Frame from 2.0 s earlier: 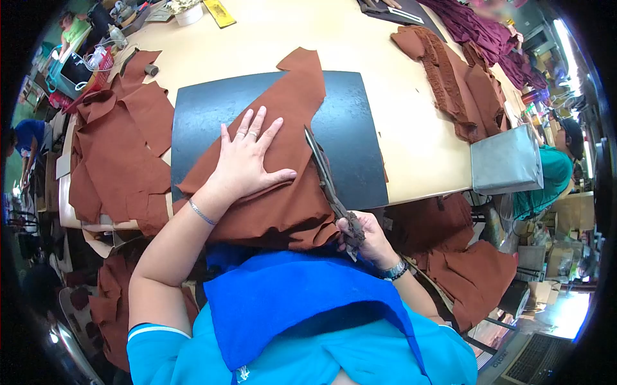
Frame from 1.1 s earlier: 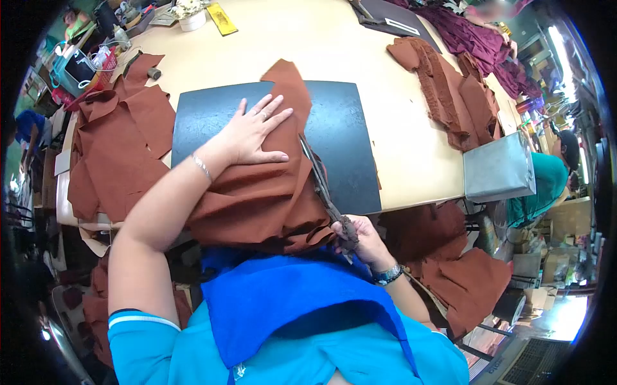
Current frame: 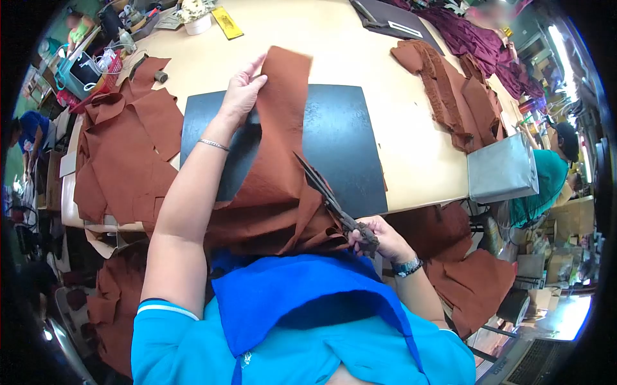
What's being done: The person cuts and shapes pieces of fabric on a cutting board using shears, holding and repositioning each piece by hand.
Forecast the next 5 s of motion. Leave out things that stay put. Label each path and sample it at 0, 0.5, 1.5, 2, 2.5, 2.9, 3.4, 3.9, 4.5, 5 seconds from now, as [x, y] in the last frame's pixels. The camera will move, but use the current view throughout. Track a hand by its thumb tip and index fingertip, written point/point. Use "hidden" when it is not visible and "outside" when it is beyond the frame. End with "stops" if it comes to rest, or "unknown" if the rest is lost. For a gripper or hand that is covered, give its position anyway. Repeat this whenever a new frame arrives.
rust-brown fabric panel: [277, 183] [281, 195] [274, 197] [273, 198] [272, 198] [272, 199] [279, 192] [284, 191] [288, 198] [292, 205]
left hand: [268, 75]/[265, 56] [276, 149]/[267, 131] [275, 183]/[272, 125] unknown
right hand: [351, 235]/[353, 243] [352, 232]/[355, 242] [350, 225]/[351, 239] [348, 231]/[351, 240] [345, 233]/[345, 241] [342, 232]/[340, 241] [337, 232]/[334, 240] [333, 232]/[328, 238] [331, 229]/[326, 235] [330, 225]/[326, 235]

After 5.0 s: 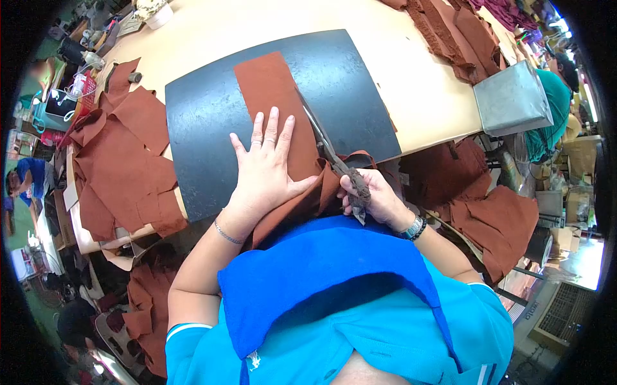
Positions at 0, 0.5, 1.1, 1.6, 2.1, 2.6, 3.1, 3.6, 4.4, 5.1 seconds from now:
large metal shears: [336, 162] [336, 158] [339, 151] [369, 144] [390, 151] [391, 150] [396, 150] [390, 143] [382, 133] [369, 122]
rust-brown fabric panel: [296, 166] [299, 168] [299, 165] [290, 155] [286, 176] [285, 176] [282, 176] [278, 175] [276, 177] [274, 179]
left hand: [306, 175]/[289, 117] [307, 184]/[293, 124] [309, 181]/[293, 128] [287, 123]/[289, 92] [262, 183]/[290, 159] stops
right hand: [341, 178]/[340, 191] [341, 175]/[342, 191] [351, 164]/[345, 179] [395, 159]/[383, 182] [415, 164]/[413, 178] [408, 171]/[412, 174] [416, 171]/[420, 175] [409, 159]/[413, 163] [401, 148]/[404, 154] [389, 136]/[394, 142]

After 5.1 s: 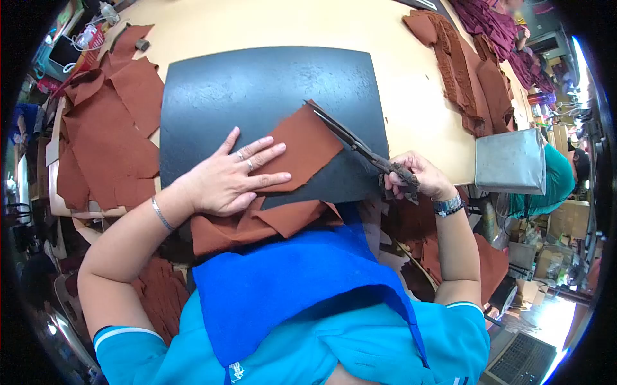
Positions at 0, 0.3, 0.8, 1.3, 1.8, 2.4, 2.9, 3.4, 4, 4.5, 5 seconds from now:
large metal shears: [367, 154] [370, 143] [435, 120] [425, 119] [430, 107] [432, 118] stops
rust-brown fabric panel: [260, 195] [259, 193] [229, 185] [90, 96] [108, 93] stops
rust-brown fabric panel: hidden hidden hidden hidden hidden [488, 283] [478, 279] [469, 271] [496, 236] [299, 106] [351, 104]
left hand: [250, 194]/[285, 176] [249, 195]/[286, 177] [208, 129]/[218, 123] unknown
right hand: [386, 179]/[389, 185] [394, 165]/[397, 172] [442, 135]/[428, 140] [429, 134]/[418, 141] [437, 129]/[440, 126] [383, 203]/[394, 173] [445, 268]/[455, 268] [457, 277]/[462, 276] [494, 169]/[500, 162] [355, 210]/[363, 200] [355, 183]/[367, 165]

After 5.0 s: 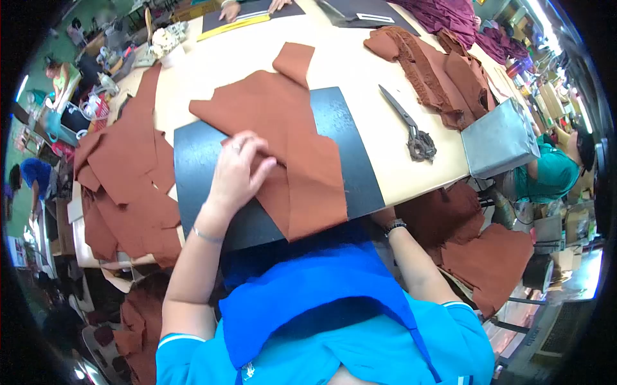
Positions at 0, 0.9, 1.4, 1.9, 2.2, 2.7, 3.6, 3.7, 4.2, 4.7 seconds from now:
large metal shears: [411, 126] [411, 126] [409, 124] [395, 175] [377, 230] [358, 227] [360, 218] [361, 219] [362, 213] [360, 210]
rust-brown fabric panel: [280, 140] [220, 117] [261, 168] [246, 133] [270, 154] hidden hidden hidden hidden hidden
left hand: [270, 164]/[262, 140] [245, 113]/[216, 99] [277, 191]/[270, 139] [302, 118]/[270, 92] [312, 147]/[292, 110] unknown
right hand: [359, 207]/[366, 188] [407, 220]/[415, 225] [420, 149]/[425, 143] [403, 193]/[396, 199] [401, 245]/[388, 253] [388, 238]/[370, 252] [365, 237]/[362, 243] [365, 238]/[362, 244] [365, 235]/[362, 240] [363, 226]/[359, 236]

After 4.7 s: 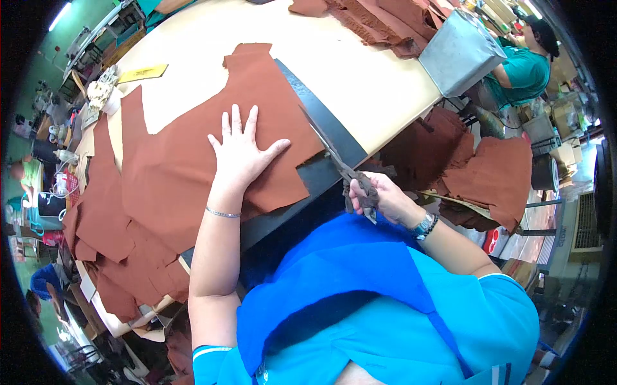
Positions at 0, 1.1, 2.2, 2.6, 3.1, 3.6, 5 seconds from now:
large metal shears: [343, 168] [344, 169] [350, 172] [351, 172] [353, 174] [350, 171] [354, 156]
rust-brown fabric panel: hidden [228, 161] [236, 175] [238, 177] [241, 179] hidden [242, 193]
right hand: [352, 183]/[352, 195] [351, 184]/[349, 193] [356, 183]/[355, 194] [358, 186]/[356, 195] [359, 192]/[354, 197] [356, 187]/[353, 194] [359, 176]/[353, 178]

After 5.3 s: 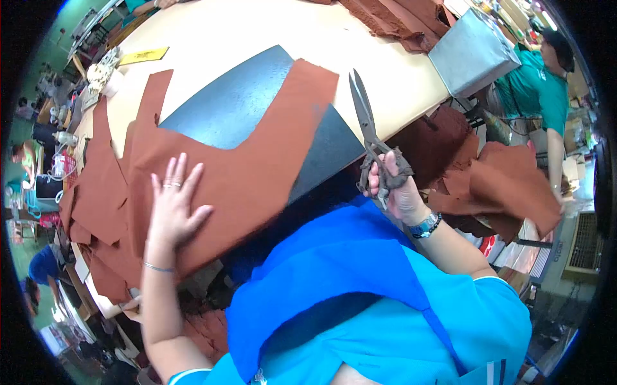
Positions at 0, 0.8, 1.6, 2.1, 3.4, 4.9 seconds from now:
large metal shears: [372, 141] [370, 171] [358, 175] [360, 175] [351, 166] [370, 139]
rust-brown fabric panel: [220, 183] [182, 203] [187, 206] [191, 209] hidden [195, 118]
left hand: [211, 209]/[198, 167] [272, 143]/[276, 121] unknown
right hand: [390, 156]/[375, 171] [399, 190]/[392, 203] [372, 202]/[377, 201] [380, 202]/[386, 206] [370, 191]/[375, 196] [393, 160]/[398, 166]

